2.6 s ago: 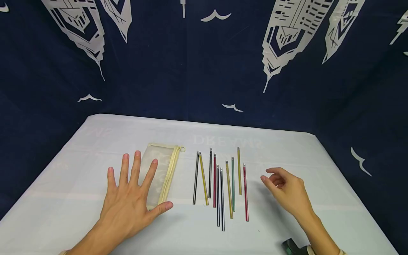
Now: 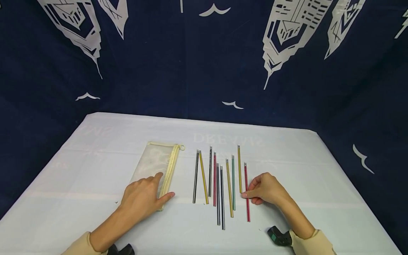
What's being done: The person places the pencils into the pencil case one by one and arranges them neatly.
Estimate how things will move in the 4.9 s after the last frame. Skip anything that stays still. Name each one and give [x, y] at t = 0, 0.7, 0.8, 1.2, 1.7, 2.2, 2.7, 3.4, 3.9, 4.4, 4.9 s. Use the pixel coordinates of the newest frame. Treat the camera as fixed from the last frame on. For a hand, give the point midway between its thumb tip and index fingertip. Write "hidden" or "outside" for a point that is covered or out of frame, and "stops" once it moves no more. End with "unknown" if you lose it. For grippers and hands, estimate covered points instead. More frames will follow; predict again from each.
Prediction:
red pencil: [247, 192] [248, 191] [249, 191] [252, 187] [250, 183] [246, 182] [241, 179] [223, 178] [215, 179] [206, 180] [197, 181]
left hand: [171, 184] [160, 193] [159, 192] [159, 190] [163, 180] [165, 181] stops
right hand: [251, 195] [252, 194] [253, 194] [256, 190] [254, 186] [249, 185] [244, 183] [227, 180] [218, 181] [210, 182] [201, 182]

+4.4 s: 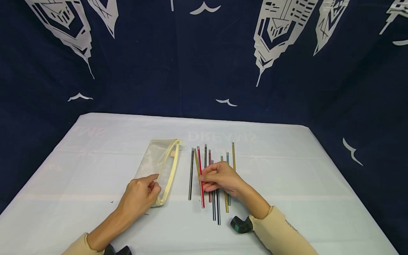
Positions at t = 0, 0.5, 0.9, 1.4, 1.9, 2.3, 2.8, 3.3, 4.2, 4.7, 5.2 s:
red pencil: [201, 177] [192, 178] [186, 177] [179, 176] [173, 174] [170, 173] [144, 171] stops
right hand: [205, 179] [196, 180] [190, 179] [183, 178] [176, 175] [173, 173] [171, 169] [177, 168] [195, 162] [214, 154] [230, 152]

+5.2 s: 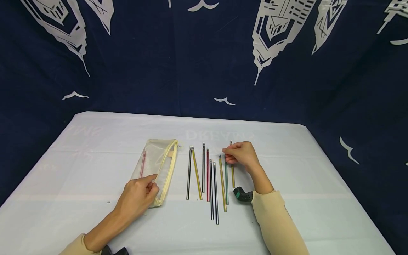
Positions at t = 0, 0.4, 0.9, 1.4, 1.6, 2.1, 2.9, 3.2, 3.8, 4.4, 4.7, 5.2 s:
yellow pencil: [233, 166] [233, 166] [232, 165] [232, 165] [232, 164] [233, 164] [225, 158] [219, 160] [208, 164] [197, 168] [192, 170] [188, 170]
right hand: [228, 151] [235, 154] [236, 158] [236, 159] [236, 159] [237, 158] [231, 152] [225, 153] [213, 158] [203, 161] [197, 163] [193, 163]

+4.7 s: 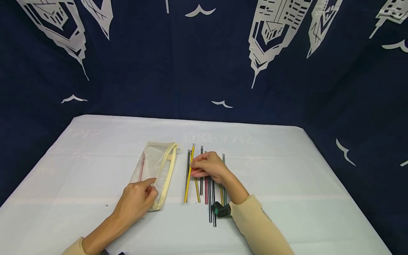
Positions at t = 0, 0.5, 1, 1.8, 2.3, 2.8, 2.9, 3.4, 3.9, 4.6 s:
yellow pencil: [190, 172] [186, 173] [178, 170] [166, 174] [143, 173] stops
right hand: [195, 165] [191, 165] [184, 163] [172, 169] [168, 169] [170, 171] [171, 172] [184, 167] [200, 160] [225, 156]

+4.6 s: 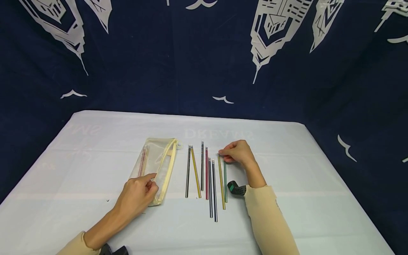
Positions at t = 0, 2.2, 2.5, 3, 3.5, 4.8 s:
teal green pencil: [225, 176] [221, 170] [216, 170] [205, 173] [201, 172] [178, 166]
right hand: [226, 152] [228, 150] [222, 150] [211, 152] [207, 150] [192, 147]

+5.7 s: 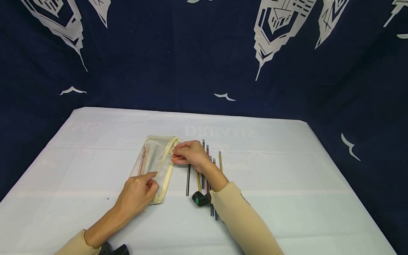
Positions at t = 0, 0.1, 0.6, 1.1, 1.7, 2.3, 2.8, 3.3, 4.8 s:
right hand: [177, 150] [178, 150] [189, 148] [199, 146] [209, 148] [218, 148] [224, 151] [224, 159] [225, 158]

